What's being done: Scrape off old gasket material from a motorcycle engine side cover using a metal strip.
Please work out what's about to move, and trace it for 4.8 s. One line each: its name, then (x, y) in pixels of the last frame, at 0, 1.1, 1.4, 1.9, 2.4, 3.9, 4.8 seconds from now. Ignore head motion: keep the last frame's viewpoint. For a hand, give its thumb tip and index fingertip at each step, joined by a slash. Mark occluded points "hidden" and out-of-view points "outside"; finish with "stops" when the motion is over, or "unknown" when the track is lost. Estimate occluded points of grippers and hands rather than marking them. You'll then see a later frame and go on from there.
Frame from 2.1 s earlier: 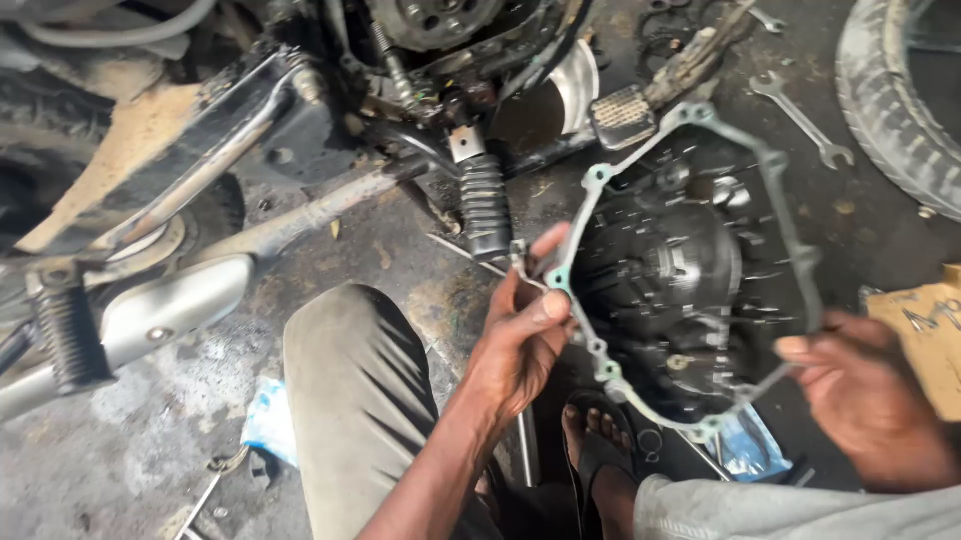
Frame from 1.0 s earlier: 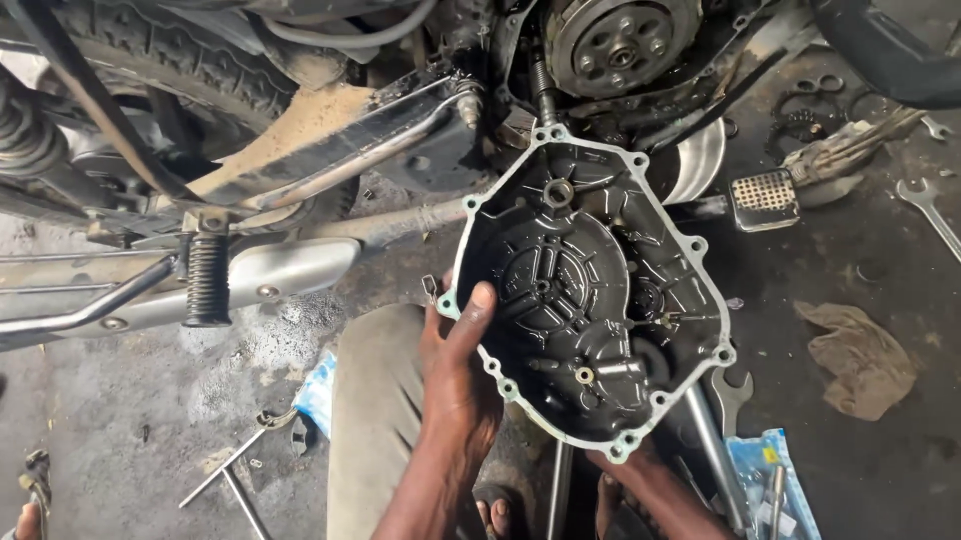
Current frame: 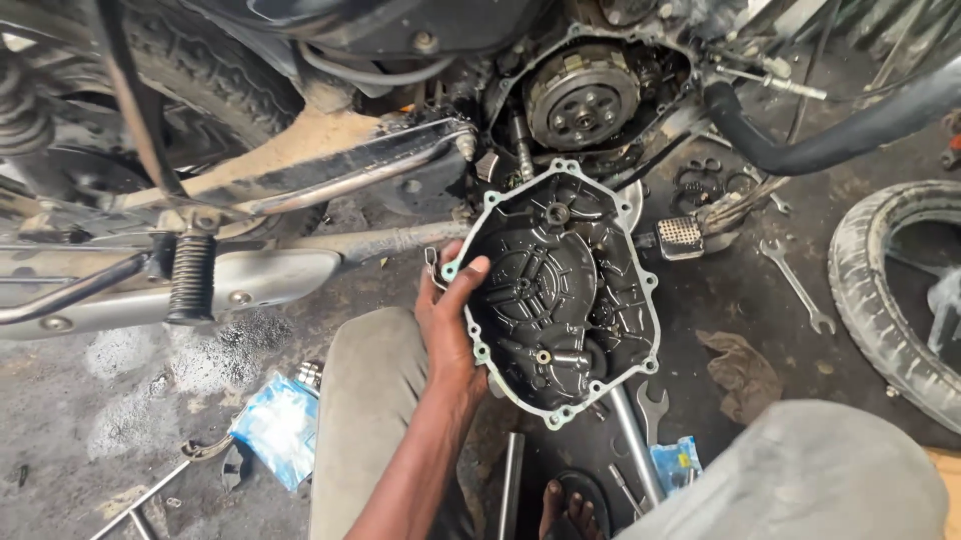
flat metal strip: hidden (746, 351) (811, 347) (782, 334) (771, 304) (778, 321) (789, 336)
left hand: (477, 265)/(464, 243) (482, 277)/(458, 251) (473, 277)/(454, 255) (479, 276)/(457, 253) (479, 277)/(459, 252) (481, 278)/(458, 250) (489, 284)/(456, 251)
right hand: (874, 493)/(865, 456) (691, 365)/(697, 358) (743, 349)/(757, 336) (701, 355)/(703, 340) (696, 348)/(693, 332) (691, 358)/(695, 346) (690, 347)/(702, 339)

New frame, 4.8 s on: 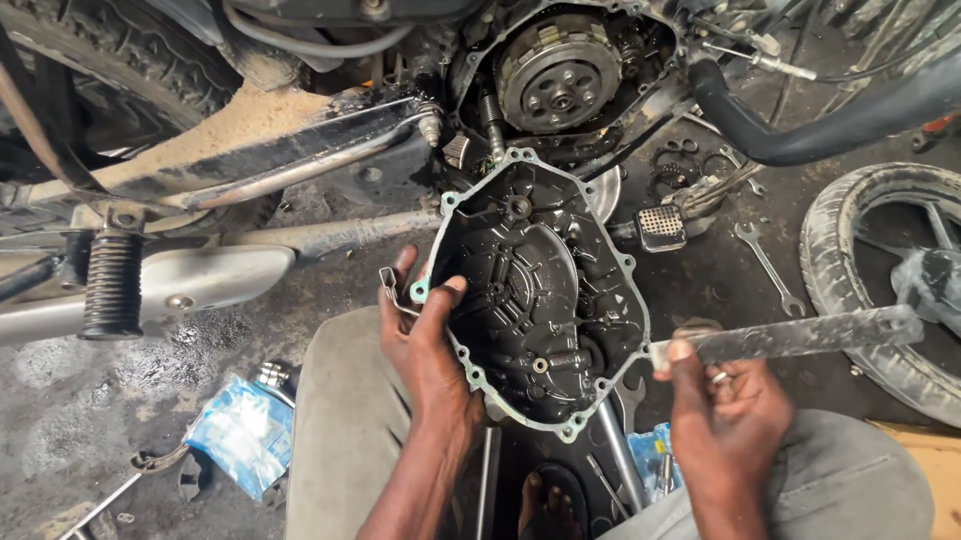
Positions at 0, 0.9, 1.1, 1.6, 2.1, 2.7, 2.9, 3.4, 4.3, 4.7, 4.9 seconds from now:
flat metal strip: (785, 339) (787, 339) (787, 338) (777, 345) (778, 320) (694, 365) (704, 364) (706, 364) (738, 369) (724, 388) (728, 362)
right hand: (678, 349)/(690, 340) (680, 349)/(692, 354) (679, 347)/(690, 345) (670, 358)/(687, 378) (687, 346)/(690, 333) (608, 411)/(616, 419) (634, 417)/(652, 425) (630, 405)/(644, 422) (648, 390)/(649, 414) (630, 401)/(636, 423) (636, 399)/(655, 427)

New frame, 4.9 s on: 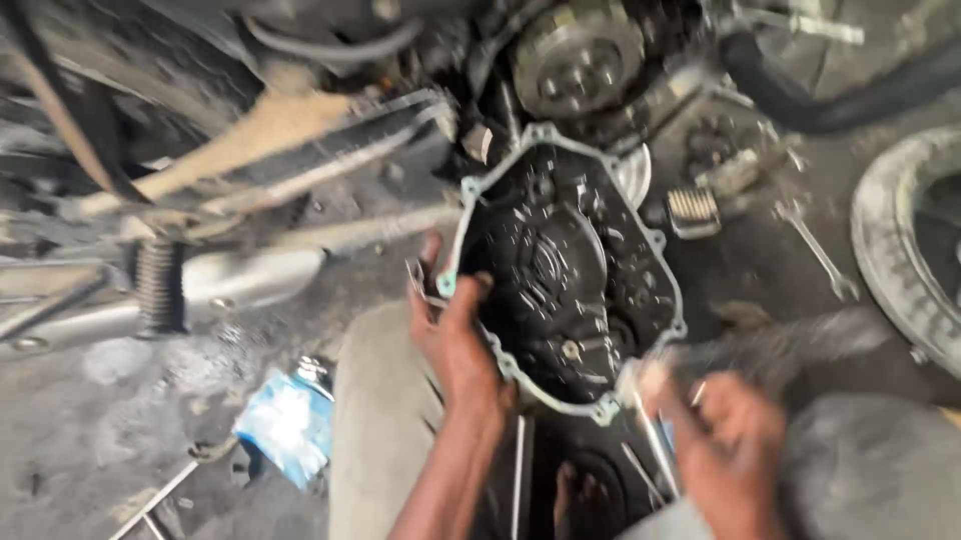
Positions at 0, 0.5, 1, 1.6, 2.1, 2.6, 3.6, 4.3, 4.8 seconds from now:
black engine side cover: (563, 273) (558, 269) (558, 277) (554, 270) (556, 271) (565, 275) (557, 271) (558, 266) (553, 242)
flat metal strip: (760, 351) (754, 352) (724, 395) (755, 352) (730, 374) (723, 369) (711, 368) (722, 357) (748, 317)
left hand: (474, 283)/(436, 239) (473, 278)/(431, 230) (475, 281)/(431, 231) (469, 285)/(427, 234) (468, 280)/(431, 232) (479, 284)/(434, 234) (471, 272)/(426, 225) (474, 272)/(425, 225) (465, 256)/(418, 206)
right hand: (662, 390)/(683, 419) (662, 386)/(663, 401) (621, 412)/(626, 413) (655, 373)/(647, 375) (638, 398)/(644, 429) (646, 402)/(651, 419) (615, 403)/(618, 418) (633, 392)/(647, 428) (658, 359)/(649, 384)

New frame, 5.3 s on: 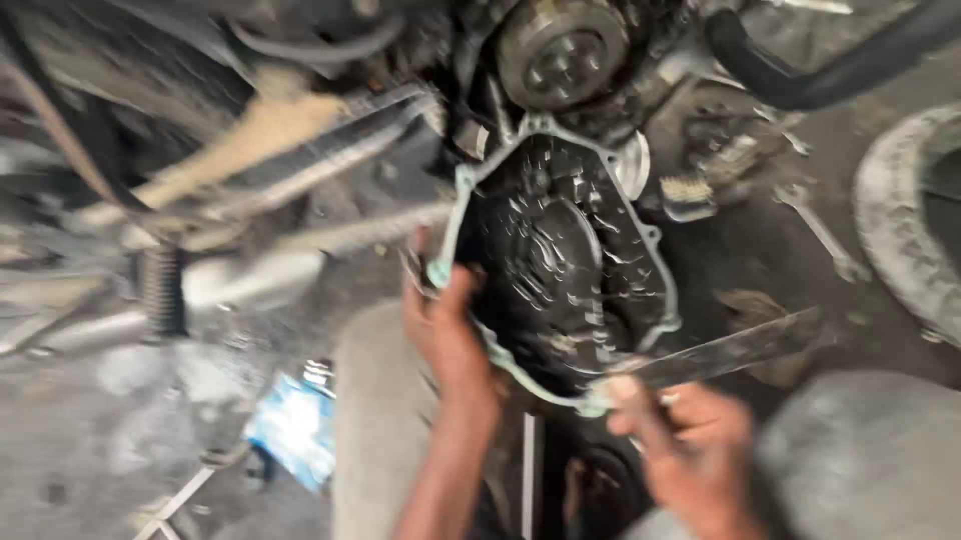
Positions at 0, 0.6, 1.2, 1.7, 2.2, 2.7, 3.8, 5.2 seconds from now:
black engine side cover: (557, 266) (560, 266) (564, 277) (567, 286) (558, 274) (559, 273) (557, 271) (584, 280)
flat metal strip: (707, 357) (727, 367) (749, 356) (714, 399) (722, 371) (764, 352) (747, 345) (770, 371)
left hand: (465, 275)/(425, 228) (475, 271)/(424, 224) (477, 287)/(429, 238) (478, 297)/(430, 241) (471, 286)/(423, 242) (476, 293)/(420, 245) (477, 284)/(423, 237) (496, 289)/(443, 242)
right hand: (630, 395)/(629, 384) (626, 404)/(626, 419) (658, 386)/(651, 422) (622, 427)/(625, 416) (633, 402)/(633, 429) (661, 377)/(653, 395) (662, 385)/(666, 425) (673, 385)/(667, 431)

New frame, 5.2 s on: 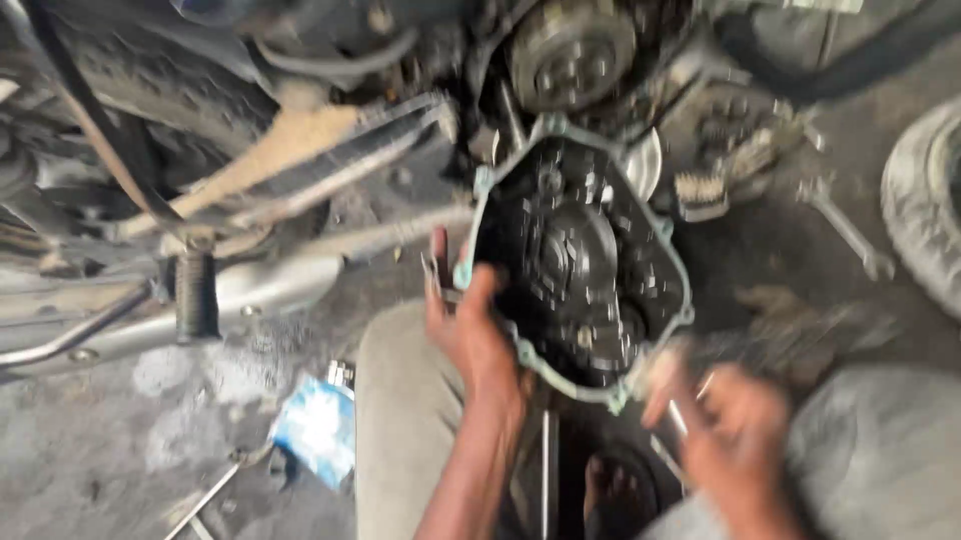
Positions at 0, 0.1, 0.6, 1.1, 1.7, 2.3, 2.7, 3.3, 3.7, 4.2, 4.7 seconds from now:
black engine side cover: (577, 262) (558, 241) (561, 252) (571, 252) (571, 252) (574, 261) (566, 256) (556, 258) (565, 219) stops
flat metal strip: (763, 349) (763, 310) (709, 356) (759, 324) (744, 339) (729, 349) (678, 384) (740, 482) (708, 483) (760, 314) (738, 289)
left hand: (490, 273)/(439, 228) (475, 257)/(424, 216) (476, 264)/(427, 217) (486, 263)/(435, 220) (489, 263)/(435, 217) (491, 269)/(438, 226) (484, 265)/(430, 213) (473, 274)/(439, 229) (483, 229)/(455, 203) (480, 218)/(446, 195) (478, 229)/(445, 194)
right hand: (667, 365)/(662, 410) (662, 387)/(660, 423) (629, 389)/(624, 391) (679, 352)/(690, 385) (656, 363)/(659, 403) (641, 389)/(642, 407) (612, 414)/(608, 392) (688, 448)/(685, 428) (675, 473)/(680, 447) (677, 336)/(674, 319) (656, 336)/(663, 353)

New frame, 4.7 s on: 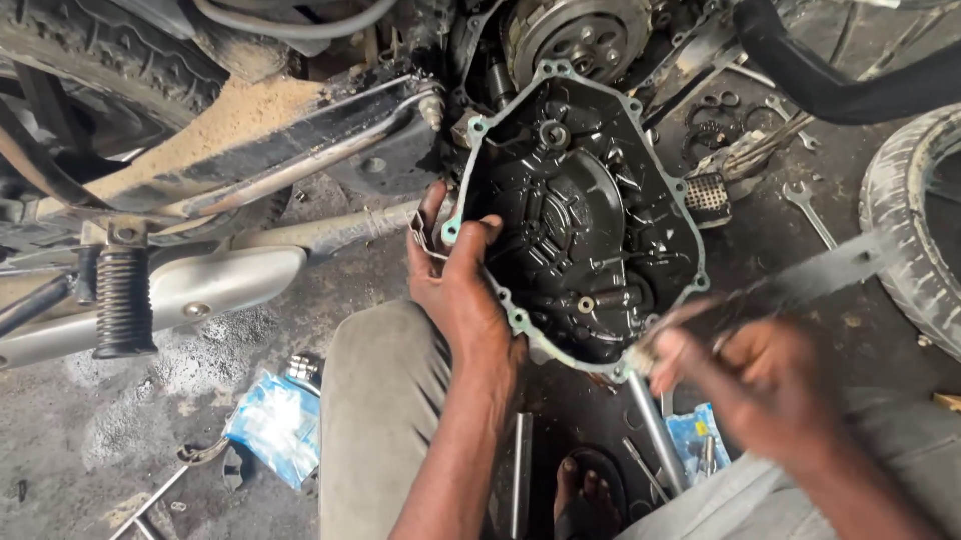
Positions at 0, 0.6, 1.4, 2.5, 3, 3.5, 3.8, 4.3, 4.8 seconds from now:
flat metal strip: (758, 301) (761, 306) (815, 288) (814, 328) (781, 316) (829, 312) (816, 318) (761, 300) (732, 328)
left hand: (484, 230)/(446, 187) (492, 228)/(443, 179) (487, 232)/(442, 185) (491, 243)/(440, 211) (490, 246)/(438, 206) (503, 247)/(444, 203) (491, 247)/(442, 206) (490, 247)/(441, 208) (499, 243)/(444, 208)
right hand: (668, 348)/(674, 366) (677, 350)/(672, 370) (699, 322)/(688, 320) (720, 357)/(718, 333) (681, 352)/(682, 341) (720, 324)/(722, 311) (699, 352)/(707, 314) (664, 367)/(666, 355) (651, 383)/(665, 386)

